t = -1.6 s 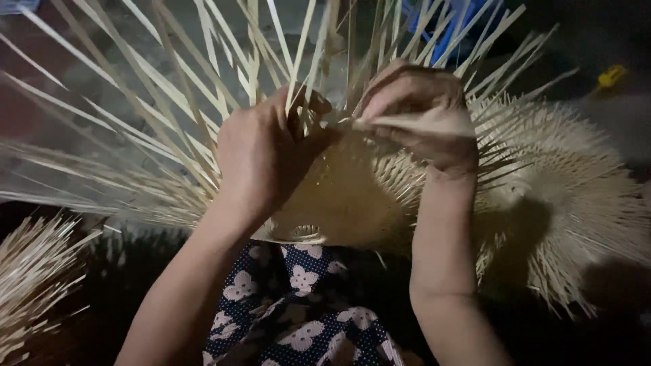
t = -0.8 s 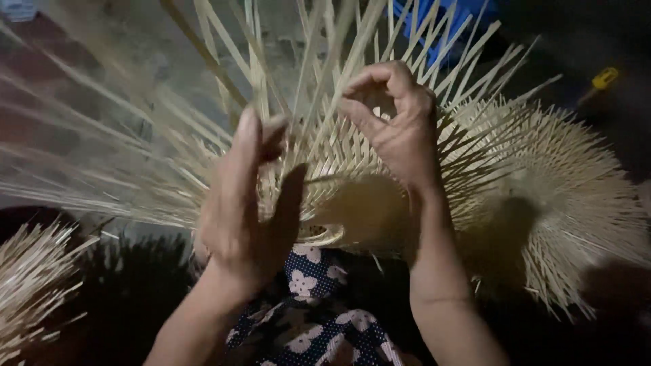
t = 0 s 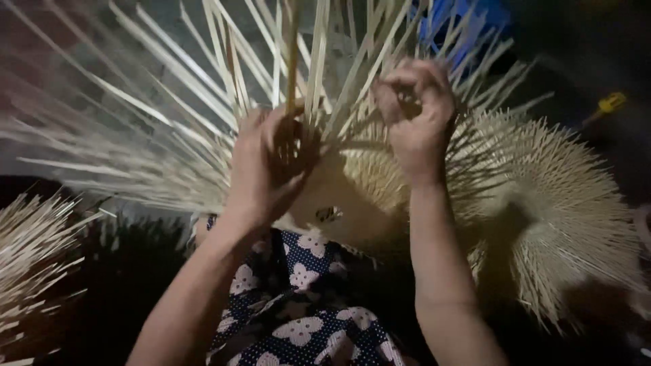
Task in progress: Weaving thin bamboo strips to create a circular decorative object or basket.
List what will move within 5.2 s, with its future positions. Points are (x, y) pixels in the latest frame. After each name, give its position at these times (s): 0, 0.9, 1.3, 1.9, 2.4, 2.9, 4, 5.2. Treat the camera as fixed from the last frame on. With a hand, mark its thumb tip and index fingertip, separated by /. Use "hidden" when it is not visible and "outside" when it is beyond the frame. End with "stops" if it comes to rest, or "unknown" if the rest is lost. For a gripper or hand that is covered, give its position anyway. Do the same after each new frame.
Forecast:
partly woven bamboo basket with long loose strips: (325, 173) (388, 33) (343, 165) (337, 144) (330, 149) (336, 153) stops
left hand: (328, 150)/(308, 111) (352, 87)/(351, 83) (355, 138)/(341, 135) (340, 123)/(327, 107) (341, 129)/(339, 128) (352, 131)/(354, 124) (330, 123)/(340, 122) (342, 131)/(344, 127)
right hand: (378, 75)/(387, 78) (431, 59)/(454, 31) (436, 115)/(462, 91) (387, 106)/(396, 91) (370, 70)/(381, 47) (352, 82)/(373, 91) (374, 64)/(377, 52) (370, 82)/(369, 62)

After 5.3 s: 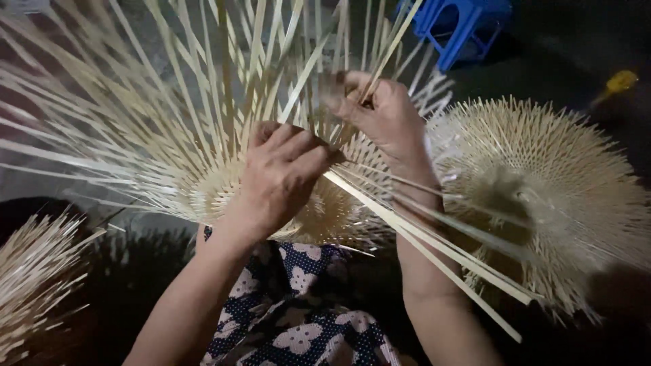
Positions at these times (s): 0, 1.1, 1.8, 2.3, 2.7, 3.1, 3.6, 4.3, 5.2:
left hand: (325, 152)/(327, 154) (312, 156)/(316, 153) (311, 146)/(304, 145) (304, 146)/(304, 138) (303, 146)/(307, 139) (307, 148)/(314, 145) (315, 153)/(328, 149) (340, 167)/(332, 164) (317, 136)/(307, 109)
right hand: (333, 105)/(335, 83) (333, 111)/(336, 95) (364, 88)/(362, 73) (366, 67)/(372, 62) (370, 85)/(374, 73) (364, 95)/(378, 86) (350, 107)/(358, 96) (321, 108)/(349, 114) (380, 94)/(374, 72)

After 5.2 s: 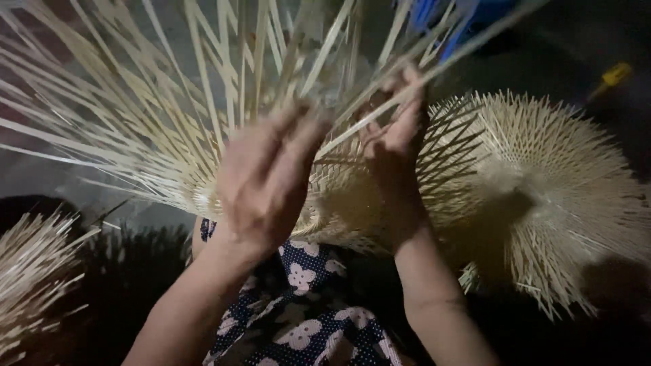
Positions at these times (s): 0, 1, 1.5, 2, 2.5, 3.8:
partly woven bamboo basket with long loose strips: (317, 178) (312, 175) (312, 182) (306, 179) (303, 175) (311, 181)
left hand: (321, 131)/(312, 104) (317, 148)/(309, 118) (332, 149)/(332, 147) (314, 155)/(303, 146) (319, 142)/(318, 139) (308, 152)/(308, 147)
right hand: (384, 88)/(378, 65) (376, 72)/(355, 68) (330, 100)/(338, 88) (353, 92)/(372, 71) (358, 96)/(362, 90) (355, 98)/(359, 93)

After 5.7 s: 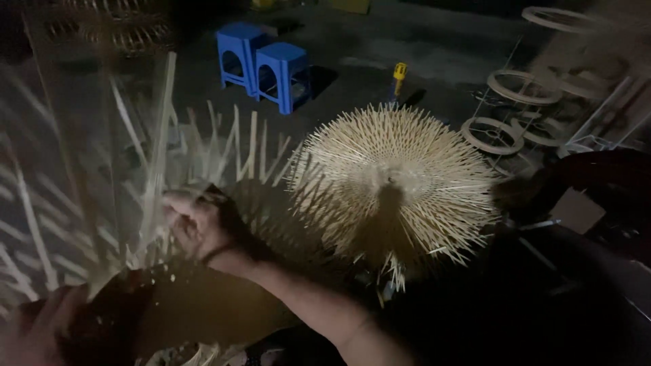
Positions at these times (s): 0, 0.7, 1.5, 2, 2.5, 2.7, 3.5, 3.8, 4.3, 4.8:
partly woven bamboo basket with long loose strips: (173, 300) (196, 304) (158, 317) (185, 307) (183, 310) (155, 319) (182, 308) (176, 313) (151, 316) (167, 312)
left hand: (39, 306)/(40, 284) (164, 294)/(160, 280) (136, 287)/(132, 290) (167, 280)/(171, 278) (164, 283)/(163, 278) (147, 280)/(142, 281) (149, 286)/(151, 284) (159, 283)/(156, 282) (145, 274)/(136, 285) (142, 294)/(138, 287)
right hand: (169, 213)/(164, 213) (184, 207)/(191, 206) (205, 242)/(196, 239) (180, 206)/(179, 199) (162, 235)/(167, 220) (167, 240)/(176, 243) (175, 212)/(176, 200) (149, 241)/(150, 226) (174, 234)/(147, 221) (153, 213)/(146, 196)

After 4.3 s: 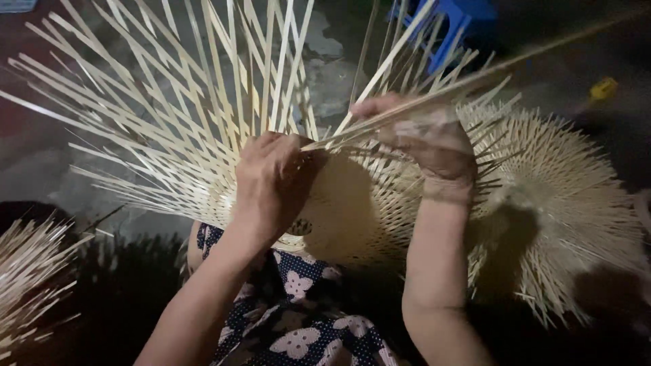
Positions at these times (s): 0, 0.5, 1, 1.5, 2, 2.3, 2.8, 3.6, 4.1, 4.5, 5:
partly woven bamboo basket with long loose strips: (320, 188) (323, 192) (327, 197) (330, 197) (322, 188) (327, 192) (327, 193) (316, 185) (314, 186) (327, 189) (327, 176)
left hand: (317, 150)/(306, 155) (318, 165)/(323, 158) (328, 175)/(341, 168) (334, 177)/(343, 165) (320, 151)/(307, 157) (333, 159)/(333, 163) (334, 167)/(338, 154) (302, 135)/(258, 82) (325, 155)/(316, 150) (329, 162)/(330, 159) (323, 172)/(325, 147)
right hand: (396, 131)/(389, 106) (350, 102)/(356, 83) (373, 114)/(382, 111) (336, 123)/(348, 114) (372, 121)/(368, 104) (360, 106)/(370, 95) (323, 114)/(333, 112) (353, 93)/(349, 89) (350, 86)/(345, 75) (352, 97)/(351, 97) (335, 98)/(341, 78)

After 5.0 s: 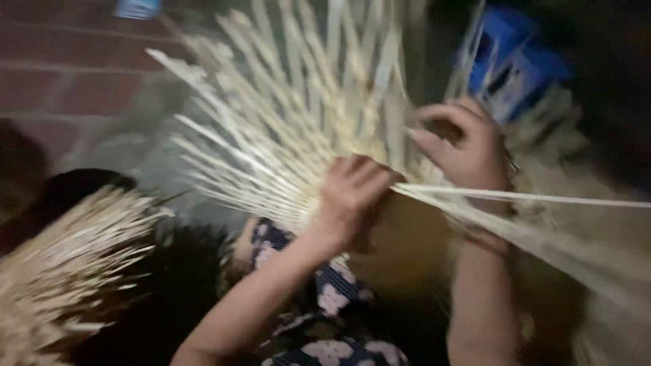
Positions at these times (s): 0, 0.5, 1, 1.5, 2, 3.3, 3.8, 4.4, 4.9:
partly woven bamboo basket with long loose strips: (392, 203) (368, 199) (390, 199) (399, 208) (402, 203) (400, 210) (395, 208) (397, 207) (388, 206)
left hand: (389, 198)/(397, 176) (391, 184)/(396, 175) (394, 171)/(383, 170) (401, 197)/(407, 187) (401, 183)/(409, 178) (387, 186)/(383, 181) (390, 182)/(378, 179) (394, 183)/(393, 177) (382, 187)/(379, 179)
right hand: (413, 134)/(423, 117) (388, 141)/(417, 123) (447, 160)/(458, 144) (431, 130)/(442, 121) (409, 149)/(420, 140) (405, 183)/(401, 146) (419, 178)/(419, 170) (446, 128)/(434, 116) (452, 108)/(473, 91)

